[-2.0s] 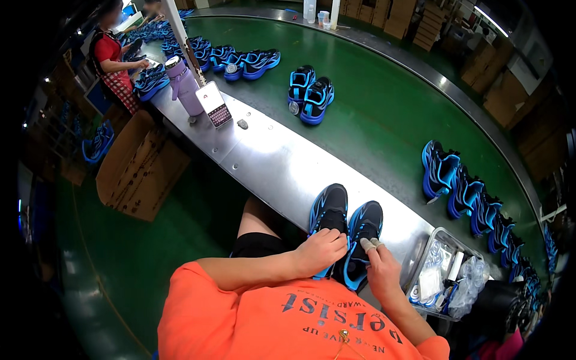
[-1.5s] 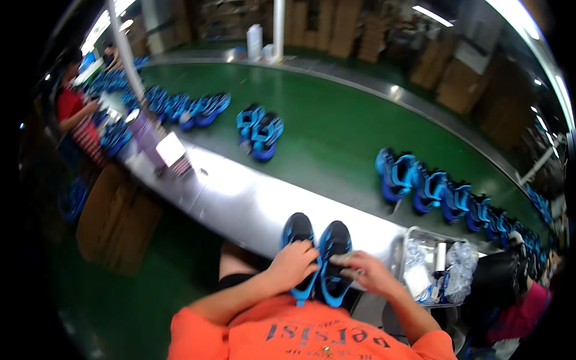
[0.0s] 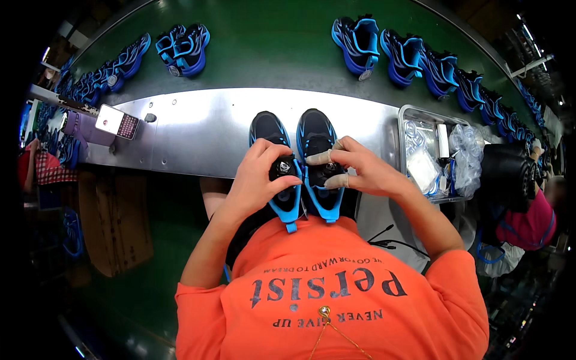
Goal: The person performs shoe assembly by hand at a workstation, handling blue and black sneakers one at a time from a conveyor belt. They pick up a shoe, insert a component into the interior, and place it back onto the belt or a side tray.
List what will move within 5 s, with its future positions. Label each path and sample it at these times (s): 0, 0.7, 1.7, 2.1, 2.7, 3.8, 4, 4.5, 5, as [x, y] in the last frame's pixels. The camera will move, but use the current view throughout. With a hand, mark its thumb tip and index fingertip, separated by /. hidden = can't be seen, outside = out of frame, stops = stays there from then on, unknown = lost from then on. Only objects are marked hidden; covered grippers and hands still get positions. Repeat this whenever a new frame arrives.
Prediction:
black and blue sneaker: [275, 164] [275, 164] [278, 165] [279, 163] [277, 162] [276, 157] [276, 159] [212, 49] [209, 50]
black and blue sneaker: [320, 162] [319, 160] [321, 158] [318, 157] [318, 155] [320, 156] [320, 159] [255, 49] [246, 33]
black and blue sneaker: [356, 45] [356, 45] [356, 45] [356, 45] [356, 45] [356, 45] [356, 45] [356, 45] [331, 67]
black and blue sneaker: [402, 58] [402, 58] [402, 58] [402, 58] [402, 58] [402, 58] [402, 58] [402, 58] [367, 84]
left hand: [287, 171]/[289, 152] [287, 177]/[290, 158] [290, 178]/[290, 157] [281, 177]/[282, 163] [278, 190]/[290, 186] [310, 216]/[309, 199] [317, 206]/[317, 192] [257, 20]/[252, 22] [326, 94]/[320, 88]
right hand: [327, 184]/[319, 166] [327, 182]/[321, 163] [331, 159]/[322, 144] [312, 155]/[301, 143] [286, 179]/[273, 166] [337, 178]/[321, 155] [328, 177]/[320, 156] [381, 83]/[381, 64] [366, 103]/[370, 97]

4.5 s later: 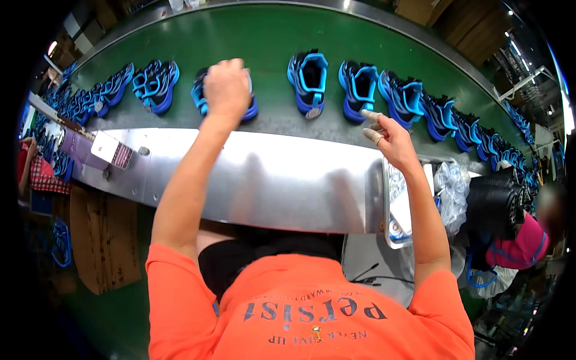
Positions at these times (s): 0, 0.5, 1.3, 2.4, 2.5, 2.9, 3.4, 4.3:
black and blue sneaker: [243, 97] [235, 81] stops
black and blue sneaker: [308, 83] [308, 130] [287, 213] [271, 210] [278, 208] [282, 209] [284, 207] [289, 206]
black and blue sneaker: [358, 90] [348, 138] [327, 215] [328, 207] [327, 207] [328, 209] [329, 209] [333, 208]
left hand: [247, 68]/[241, 68] [310, 146]/[304, 139] [290, 217]/[300, 200] [284, 238]/[285, 223] [288, 235]/[290, 222] [285, 228]/[288, 216] [287, 224]/[291, 217] [288, 221]/[292, 207]
right hand: [364, 133]/[365, 113] [349, 154]/[352, 147] [332, 207]/[330, 190] [301, 251]/[307, 218] [299, 251]/[305, 219] [319, 226]/[310, 216] [320, 223]/[315, 212] [325, 221]/[322, 209]

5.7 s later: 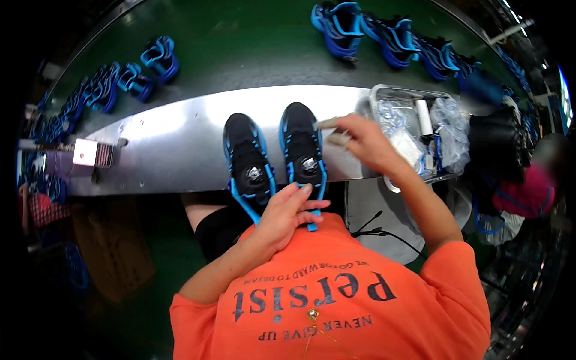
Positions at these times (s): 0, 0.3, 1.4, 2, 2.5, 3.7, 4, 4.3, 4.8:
black and blue sneaker: [249, 165] [249, 165] [247, 171] [242, 171] [242, 172] [215, 128] [139, 60] stops
black and blue sneaker: [303, 157] [296, 157] [287, 160] [282, 162] [281, 162] [263, 136] [164, 50] stops
black and blue sneaker: [337, 30] [337, 30] [337, 30] [337, 30] [337, 30] [337, 30] [337, 30] [308, 29] [321, 49]
black and blue sneaker: [392, 40] [392, 40] [392, 40] [392, 40] [392, 40] [392, 40] [392, 40] [392, 40] [356, 42]
left hand: [308, 185]/[314, 188] [305, 186]/[310, 190] [261, 178]/[259, 159] [260, 185]/[256, 163] [259, 181]/[251, 158] [251, 138]/[247, 141] [232, 77]/[229, 69] [263, 163]/[263, 158] [267, 175]/[263, 165]
right hand: [326, 146]/[316, 131] [313, 170]/[294, 153] [297, 155]/[287, 143] [296, 153]/[286, 144] [293, 154]/[282, 146] [314, 140]/[301, 117] [324, 65]/[322, 41] [308, 52]/[311, 36] [332, 67]/[338, 53]

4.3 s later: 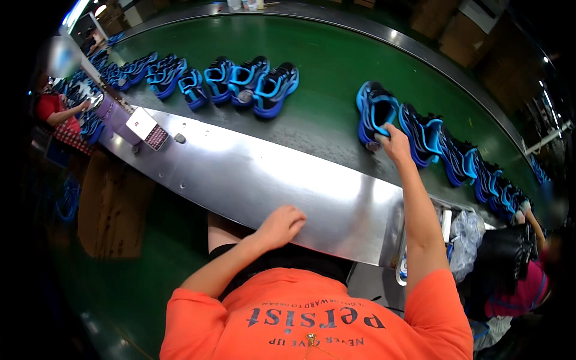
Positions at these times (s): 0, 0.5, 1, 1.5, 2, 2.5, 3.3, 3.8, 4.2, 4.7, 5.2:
black and blue sneaker: [376, 114] [371, 140] [283, 229] [292, 234] [295, 232] [301, 232] [299, 242] [307, 242] [307, 247] [306, 243] [313, 244]
black and blue sneaker: [420, 135] [412, 147] [327, 230] [332, 231] [335, 233] [336, 228] [340, 233] [342, 232] [342, 232] [342, 234] [343, 237]
left hand: [300, 222]/[301, 218] [300, 233]/[299, 223] [290, 235]/[291, 205] [295, 254]/[307, 245] [293, 261]/[301, 242] [304, 259]/[311, 238] [307, 251]/[309, 233] [313, 248]/[312, 232] [310, 248]/[314, 236] [311, 239]/[315, 228] [310, 243]/[316, 226]
right hand: [374, 141]/[381, 127] [389, 163]/[397, 152] [338, 273]/[331, 240] [337, 251]/[327, 231] [334, 266]/[326, 255] [334, 257]/[326, 247] [336, 261]/[328, 246] [345, 245]/[336, 231] [343, 244]/[338, 229] [344, 249]/[341, 233] [347, 253]/[341, 235]

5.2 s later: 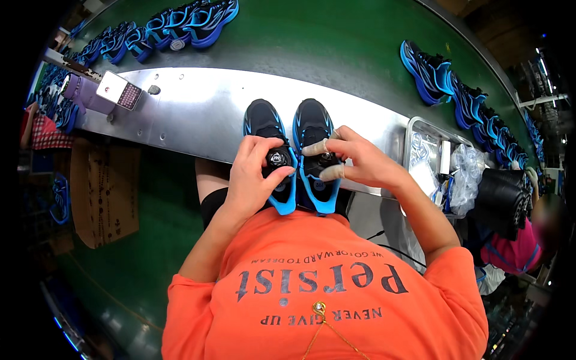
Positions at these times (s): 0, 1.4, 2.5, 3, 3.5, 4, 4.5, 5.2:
left hand: [281, 165]/[284, 145] [277, 167]/[279, 143] [281, 170]/[281, 143] [270, 188]/[280, 186] [275, 184]/[287, 177] [285, 198]/[291, 190] [311, 206]/[312, 187] [309, 196]/[306, 187]
right hand: [323, 173]/[313, 152] [332, 158]/[322, 136] [332, 156]/[321, 141] [293, 165]/[270, 147] [280, 173]/[266, 155] [341, 131]/[332, 117] [329, 174]/[321, 153] [346, 155]/[348, 125]

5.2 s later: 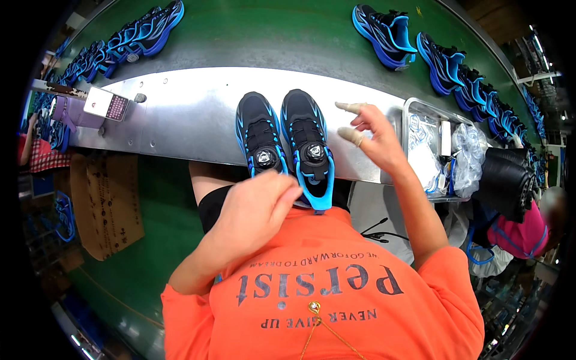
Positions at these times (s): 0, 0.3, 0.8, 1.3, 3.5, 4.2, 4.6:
black and blue sneaker: [261, 146] [261, 146] [261, 146] [260, 151] [197, 25] stops
black and blue sneaker: [308, 148] [307, 149] [309, 149] [305, 150] [239, 24] stops
black and blue sneaker: [384, 36] [384, 36] [384, 36] [384, 36] [249, 175] [276, 167] [275, 168]
black and blue sneaker: [440, 65] [440, 65] [440, 65] [440, 65] [440, 65] [330, 158] [327, 159]
left hand: [296, 192]/[293, 182] [325, 156]/[305, 146] [307, 163]/[304, 146] [314, 211]/[314, 189] [272, 164]/[263, 138] [289, 179]/[300, 157] [297, 190]/[303, 166]
right hand: [334, 144]/[334, 112] [309, 175]/[306, 127] [320, 176]/[308, 131] [313, 166]/[302, 144] [345, 207]/[333, 169] [353, 167]/[325, 152] [339, 186]/[320, 169]

